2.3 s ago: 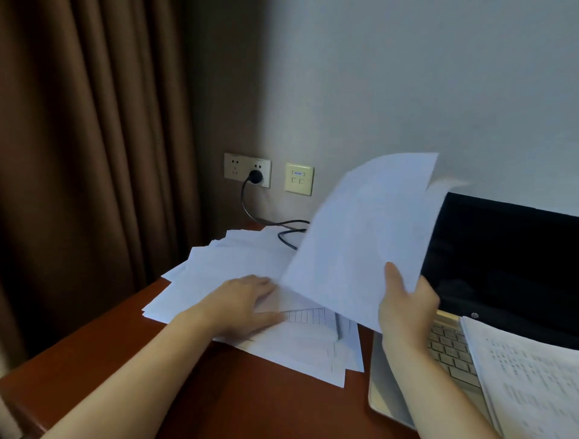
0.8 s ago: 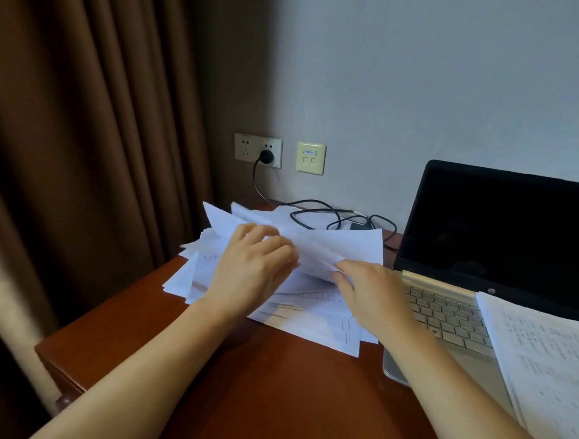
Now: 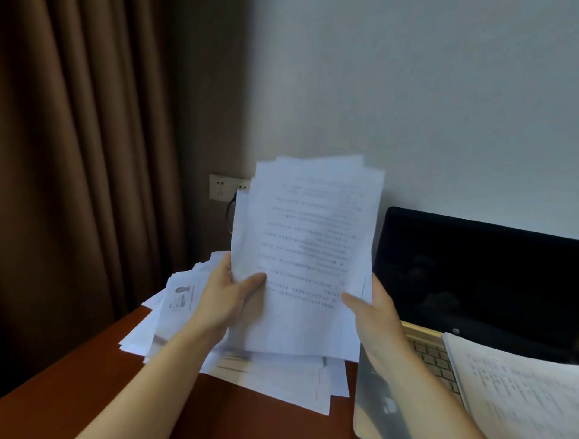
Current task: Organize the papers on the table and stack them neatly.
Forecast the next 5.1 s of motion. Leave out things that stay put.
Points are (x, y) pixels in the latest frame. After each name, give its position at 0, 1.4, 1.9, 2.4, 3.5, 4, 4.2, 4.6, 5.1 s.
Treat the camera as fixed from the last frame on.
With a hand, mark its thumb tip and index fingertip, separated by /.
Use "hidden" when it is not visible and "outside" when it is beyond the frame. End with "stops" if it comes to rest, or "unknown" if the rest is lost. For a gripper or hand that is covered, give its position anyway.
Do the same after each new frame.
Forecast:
batch of text-printed sheets: (304, 258) (305, 253) (302, 242) (309, 254) outside outside (491, 392) stops
batch of white sheets with ID photocopy: (185, 308) (185, 308) (185, 308) (185, 308) (185, 308) (185, 308) (185, 308) (185, 308) (231, 308)
left hand: (266, 273)/(256, 255) (261, 269)/(249, 244) (261, 272)/(249, 248) (255, 270)/(260, 257) (487, 399)/(482, 428) (480, 398)/(462, 414) (448, 366)/(413, 391) (295, 328)/(280, 320) (264, 345)/(264, 322)
right hand: (342, 289)/(343, 266) (335, 284)/(340, 261) (330, 291)/(330, 268) (339, 286)/(343, 268) outside outside outside (386, 345)/(370, 346) (277, 348)/(273, 324)

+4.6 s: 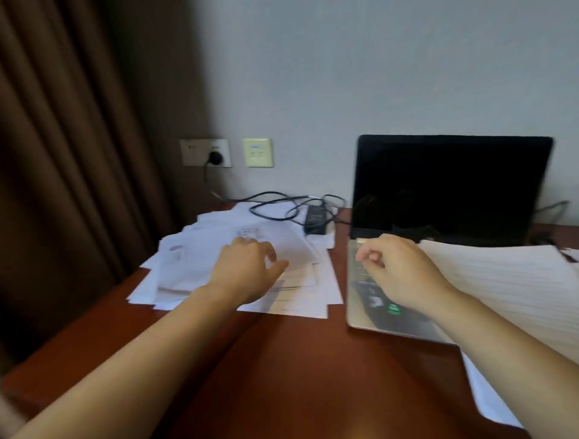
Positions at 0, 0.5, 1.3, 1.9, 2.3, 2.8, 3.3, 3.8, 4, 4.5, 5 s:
batch of white sheets with ID photocopy: (226, 246) (245, 252) (293, 173) (255, 231) (252, 206) (302, 196) (312, 202) (279, 238) (288, 244) (289, 226) (293, 263)
left hand: (287, 259)/(274, 256) (262, 278)/(260, 261) (252, 280)/(247, 272) (246, 250)/(247, 253) (255, 246)/(247, 245) (227, 265)/(229, 272) (217, 221)/(222, 232) (312, 223)/(314, 234) (288, 237)/(300, 223) (245, 210)/(254, 217) (251, 251)/(252, 239)
right hand: (369, 256)/(355, 259) (274, 278)/(267, 261) (326, 240)/(308, 235) (274, 268)/(276, 250) (305, 236)/(309, 254) (329, 228)/(321, 239) (333, 225)/(322, 232) (322, 217)/(305, 220) (312, 241)/(303, 233) (320, 212)/(312, 197) (321, 234)/(320, 240)

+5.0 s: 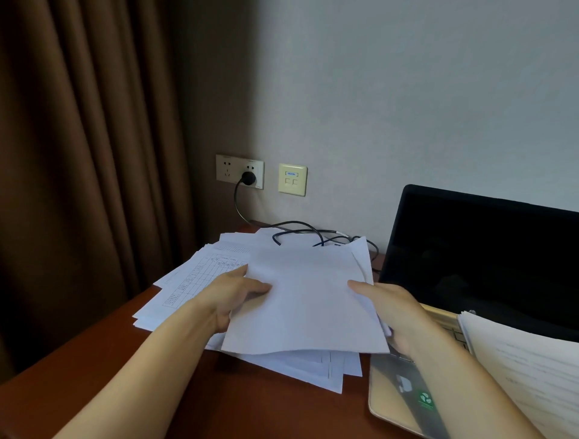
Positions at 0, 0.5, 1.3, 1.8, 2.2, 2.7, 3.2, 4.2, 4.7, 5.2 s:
batch of white sheets with ID photocopy: (308, 299) (310, 311) (325, 249) (331, 227) (334, 219) (331, 228) (325, 227) outside outside outside
left hand: (269, 290)/(272, 276) (270, 293)/(271, 281) (277, 243)/(277, 236) (286, 235)/(266, 202) (276, 229)/(278, 222) (276, 229)/(266, 210) (272, 232)/(271, 230) (453, 345)/(455, 377) (513, 392)/(498, 420) (503, 390)/(481, 407)
right hand: (348, 287)/(346, 292) (340, 303)/(340, 297) (365, 264)/(361, 249) (361, 245)/(378, 225) (375, 247)/(377, 233) (359, 248)/(376, 223) (351, 258)/(360, 238) outside outside outside

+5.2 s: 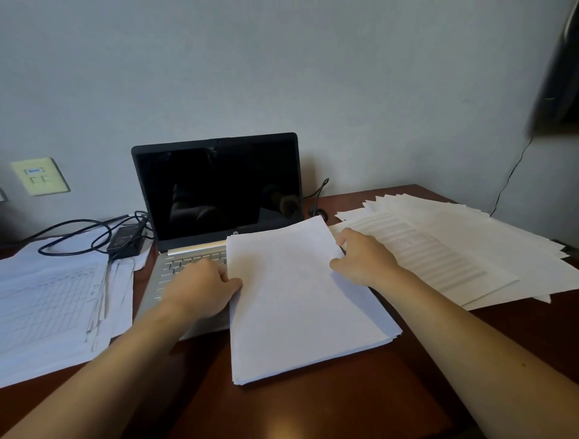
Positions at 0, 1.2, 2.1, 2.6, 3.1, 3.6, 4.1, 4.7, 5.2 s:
batch of white sheets with ID photocopy: (297, 299) (198, 275) stops
batch of white sheets with printed tables: (45, 303) outside (14, 304) (14, 294) (44, 280) (30, 287) (31, 286) (49, 283) (45, 276)
left hand: (237, 277)/(223, 297) (30, 342)/(47, 315) outside outside (17, 340)/(33, 342) (12, 336)/(22, 344) (4, 325)/(9, 320) (14, 348)/(14, 354) (13, 353)/(6, 357)
right hand: (334, 259)/(339, 244) (23, 346)/(21, 305) (74, 310)/(60, 311) (64, 295)/(68, 288) (97, 299)/(101, 301) (87, 291)/(56, 276) (41, 325)/(66, 320) (100, 316)/(90, 314) (79, 292)/(85, 304)

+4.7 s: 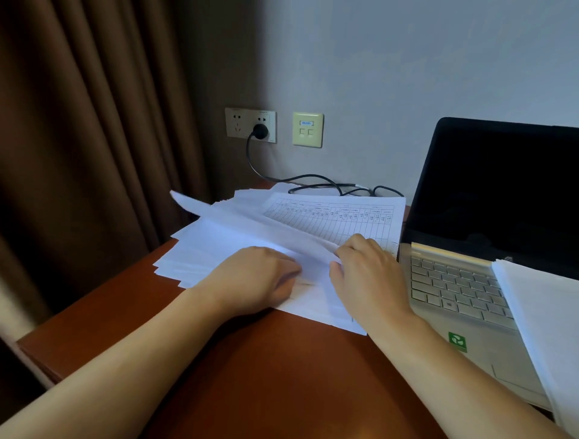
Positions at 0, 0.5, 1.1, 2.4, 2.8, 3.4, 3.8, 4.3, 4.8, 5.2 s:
batch of white sheets with printed tables: (308, 228) (311, 222) (309, 226) (302, 224) (297, 232) (291, 177) (346, 139) (343, 222) (350, 179) (342, 171)
left hand: (293, 279)/(284, 282) (290, 283)/(281, 281) (284, 268)/(280, 276) (287, 264)/(275, 275) (290, 252)/(288, 253) (309, 251)/(322, 239) (306, 183)/(315, 194) (301, 227)/(302, 199) (304, 190)/(287, 158) (292, 175)/(273, 129)
right hand: (346, 282)/(344, 278) (345, 253)/(342, 266) (336, 254)/(334, 264) (342, 248)/(356, 271) (304, 271)/(318, 263) (353, 232)/(359, 253) (385, 189)/(382, 179) (389, 226)/(382, 213) (396, 198)/(396, 178) (386, 189)/(397, 160)

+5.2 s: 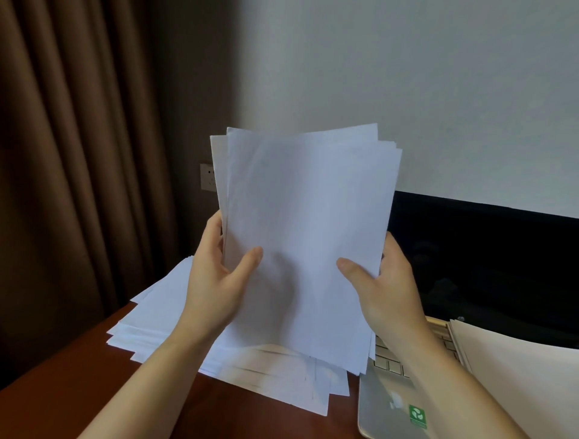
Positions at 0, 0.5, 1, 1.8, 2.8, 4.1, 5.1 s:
batch of white sheets with printed tables: (303, 244) (303, 239) (299, 234) (316, 251) outside outside outside
blank white sheet: (167, 299) (167, 299) (167, 299) (167, 299) (167, 299) (167, 299) (242, 318)
left hand: (256, 247)/(239, 205) (247, 250)/(234, 211) (247, 250)/(242, 228) (255, 249)/(265, 243) (500, 399)/outside (265, 348)/(259, 310) (258, 344)/(253, 341)
right hand: (344, 261)/(352, 236) (341, 258)/(364, 225) (334, 272)/(342, 243) (368, 260)/(359, 238) outside (332, 351)/(326, 345) (285, 338)/(286, 349)

